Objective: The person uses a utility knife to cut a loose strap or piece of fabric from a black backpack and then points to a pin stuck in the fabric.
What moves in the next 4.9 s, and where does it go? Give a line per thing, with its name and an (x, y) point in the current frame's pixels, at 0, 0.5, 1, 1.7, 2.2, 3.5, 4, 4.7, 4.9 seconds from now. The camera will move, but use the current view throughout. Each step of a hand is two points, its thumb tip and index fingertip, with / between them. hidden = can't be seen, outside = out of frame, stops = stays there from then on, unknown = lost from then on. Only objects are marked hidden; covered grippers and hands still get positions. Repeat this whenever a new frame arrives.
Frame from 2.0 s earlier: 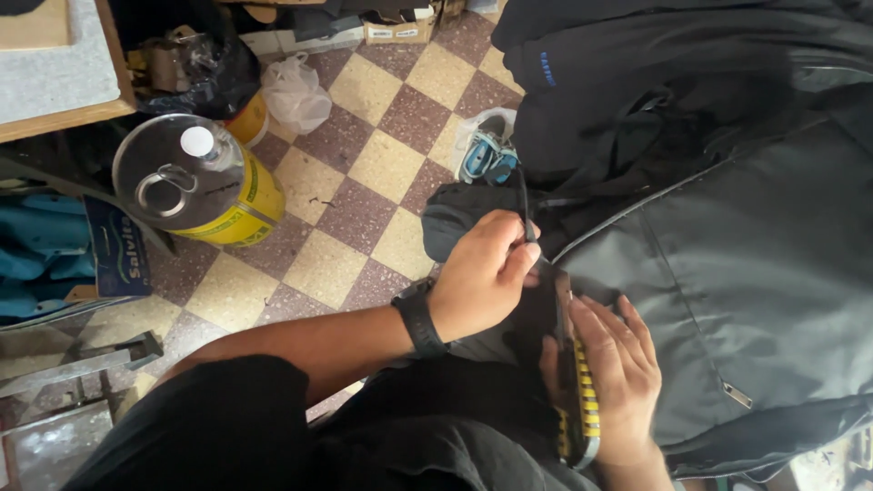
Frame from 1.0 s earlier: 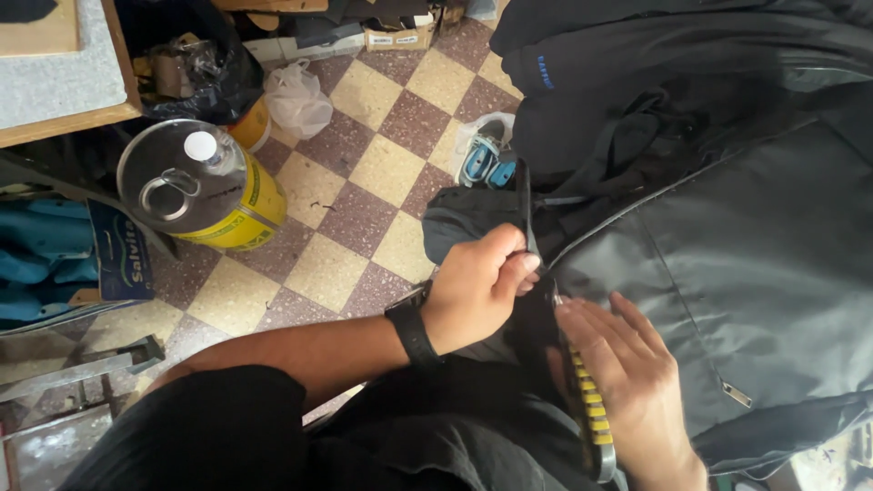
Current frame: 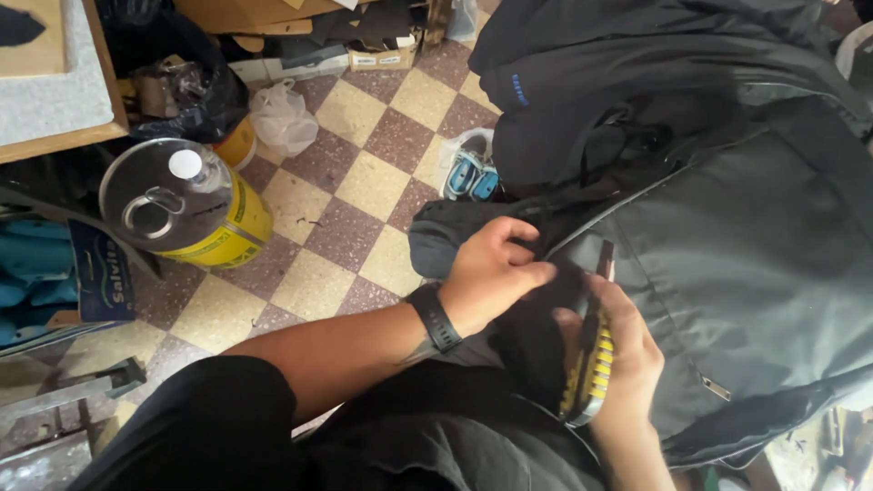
yellow and black utility knife: (592, 348) (627, 351) (658, 317) (705, 279) (773, 265) (689, 455) (691, 448) (688, 454) (683, 450)
black backpack: (709, 273) (721, 274) (727, 272) (728, 268) (748, 257) (815, 283) (833, 299) stops
left hand: (553, 268)/(537, 240) (591, 227)/(607, 197) (592, 211)/(604, 193) (587, 230)/(591, 202) (586, 261)/(623, 246) (601, 307)/(675, 339) (605, 311)/(679, 341) (596, 308)/(682, 339) (595, 311)/(679, 337)
right hand: (566, 314)/(596, 281) (601, 309)/(651, 289) (638, 279)/(681, 260) (648, 240)/(693, 209) (726, 235)/(771, 196) (651, 414)/(671, 381) (651, 409)/(665, 375) (650, 413)/(664, 381) (644, 409)/(657, 377)

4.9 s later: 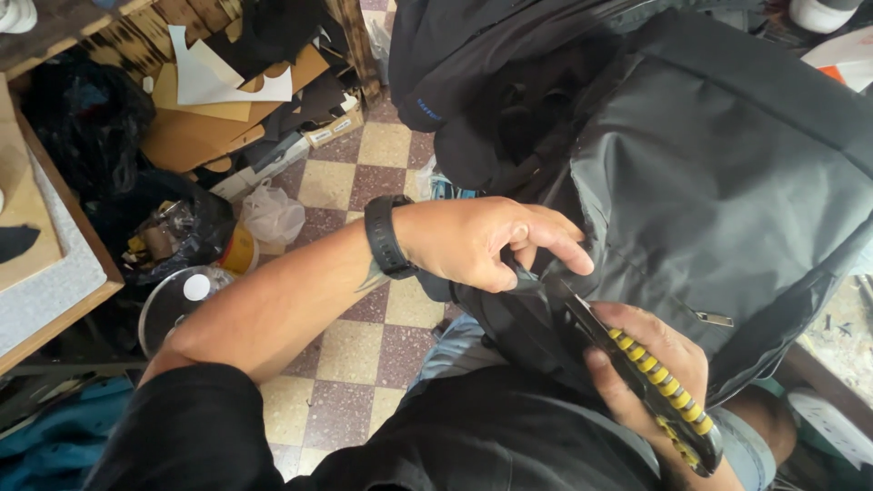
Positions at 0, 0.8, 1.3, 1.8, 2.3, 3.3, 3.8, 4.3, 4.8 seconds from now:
yellow and black utility knife: (644, 378) (645, 383) (678, 398) (693, 414) (630, 380) (615, 375) (632, 397) (641, 401) (645, 410)
black backpack: (696, 188) (696, 189) (694, 185) (659, 193) (652, 204) (643, 208) (648, 213) stops
left hand: (506, 280)/(585, 274) (503, 280)/(590, 271) (476, 271)/(590, 256) (497, 316)/(490, 319) (498, 321)/(495, 297) (489, 322)/(482, 284) (488, 359)/(486, 325) (486, 367)/(507, 353) (478, 370)/(497, 366)
right hand: (595, 352)/(601, 317) (595, 355)/(603, 319) (630, 372)/(643, 332) (649, 398)/(684, 358) (575, 369)/(581, 334) (564, 366)/(552, 334) (576, 388)/(562, 357) (580, 392)/(565, 359) (587, 403)/(574, 369)

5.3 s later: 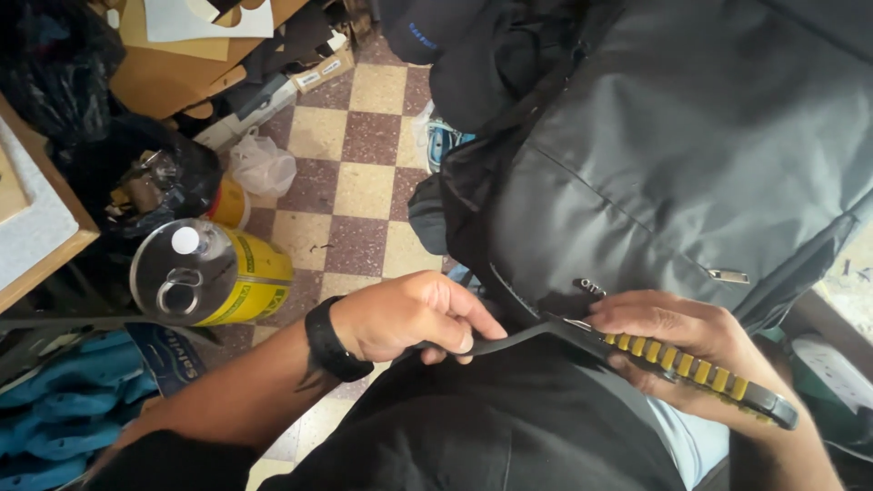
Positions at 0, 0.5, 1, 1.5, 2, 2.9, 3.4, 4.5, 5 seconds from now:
yellow and black utility knife: (682, 368) (734, 399) (724, 378) (726, 376) (742, 381) (768, 396) (824, 405) (743, 390) (677, 354)
black backpack: (682, 150) (697, 158) (709, 154) (712, 160) (711, 161) (705, 165) (690, 157) (663, 141) (660, 147)
left hand: (464, 345)/(501, 340) (460, 362)/(497, 363) (464, 368)/(485, 383) (455, 368)/(475, 386) (455, 384)/(471, 398) (436, 373)/(455, 394) (537, 303)/(506, 324) (509, 305)/(534, 276) (501, 325)/(543, 276)
right hand: (612, 362)/(594, 330) (653, 390)/(636, 353) (645, 376)/(629, 335) (640, 377)/(620, 337) (656, 389)/(638, 339) (675, 398)/(659, 352) (769, 386)/(835, 336) (677, 362)/(683, 312) (609, 347)/(604, 311)

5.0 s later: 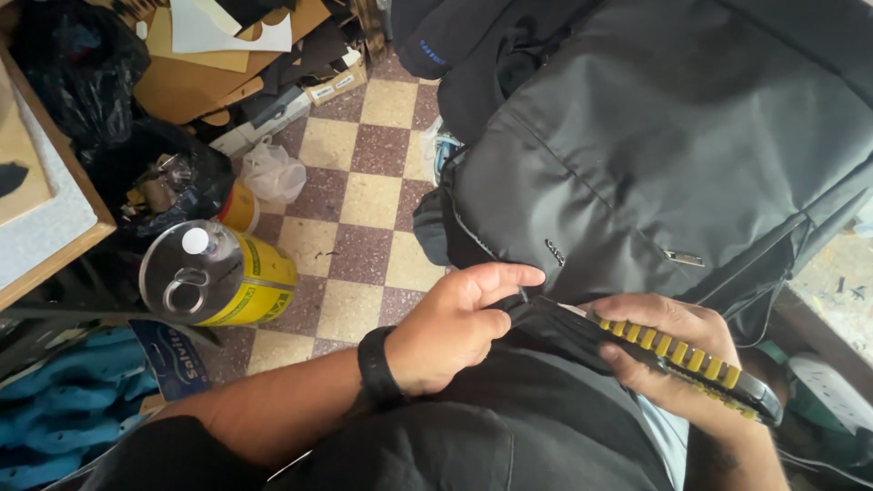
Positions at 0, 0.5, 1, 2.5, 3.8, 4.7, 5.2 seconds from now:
yellow and black utility knife: (668, 359) (677, 372) (705, 392) (751, 438) (774, 415) (831, 397) (812, 386)
black backpack: (655, 161) (660, 167) (666, 168) (687, 178) (705, 154) (675, 151) (665, 151)
left hand: (500, 326)/(542, 281) (492, 339)/(539, 280) (480, 356)/(537, 282) (523, 390)/(569, 396) (703, 328)/(644, 350) (549, 323)/(525, 322) (542, 328)/(588, 276)
right hand: (603, 351)/(599, 316) (607, 354)/(597, 338) (636, 367)/(619, 351) (737, 379)/(777, 368) (695, 358)/(792, 350) (835, 425)/(799, 317) (771, 403)/(766, 350)

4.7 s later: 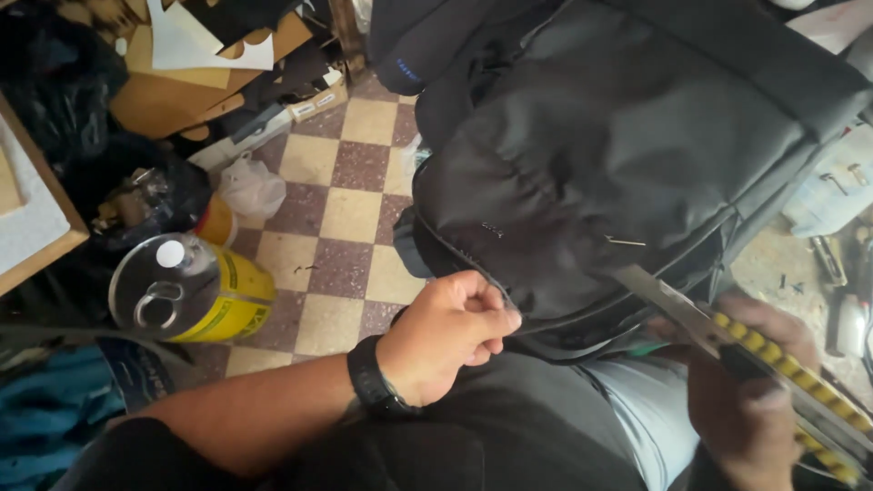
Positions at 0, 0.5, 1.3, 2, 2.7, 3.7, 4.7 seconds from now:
yellow and black utility knife: (757, 368) (740, 357) (691, 345) (749, 362) (698, 309) (725, 329) (719, 319)
left hand: (516, 317)/(494, 316) (508, 319)/(549, 271) (510, 322)/(550, 258) (511, 340)/(549, 244) (514, 342)/(556, 250) (519, 348)/(561, 249) (520, 350)/(559, 245)
right hand: (758, 390)/(731, 301) (707, 375)/(702, 329) (643, 356)/(637, 323) (711, 390)/(725, 333) (685, 311)/(698, 280) (685, 333)/(709, 290) (682, 319)/(707, 278)

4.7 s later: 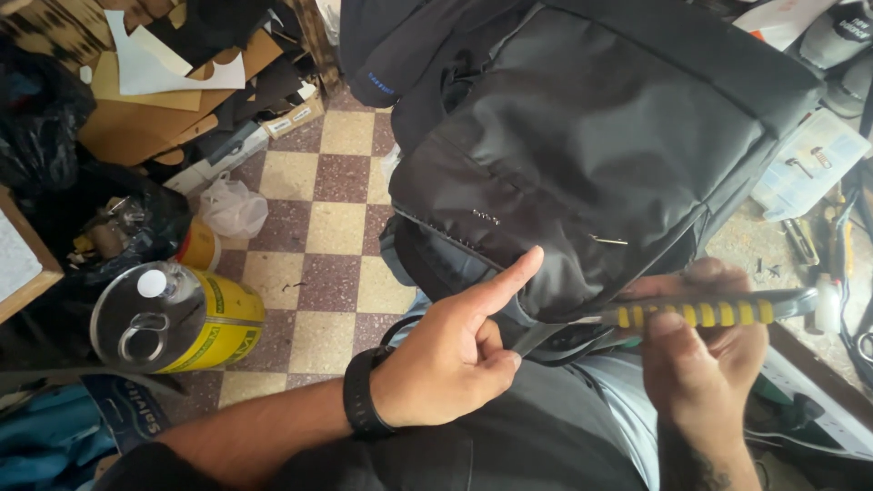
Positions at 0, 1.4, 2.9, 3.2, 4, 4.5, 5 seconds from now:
yellow and black utility knife: (698, 312) (744, 346) (763, 328) (799, 338) (811, 335) (799, 333) (708, 316)
black backpack: (593, 164) (606, 171) (605, 180) (604, 178) (608, 180) (615, 177) (609, 163)
left hand: (508, 359)/(538, 251) (578, 336)/(618, 269) (583, 374)/(626, 276) (578, 377)/(621, 272) (581, 376)/(623, 274) (610, 348)/(633, 277) (613, 310)/(657, 274)
right hand: (663, 316)/(685, 273) (697, 318)/(690, 323) (723, 305)/(727, 303) (765, 317)/(776, 306) (778, 304)/(791, 293) (749, 307)/(764, 299) (637, 318)/(667, 331)

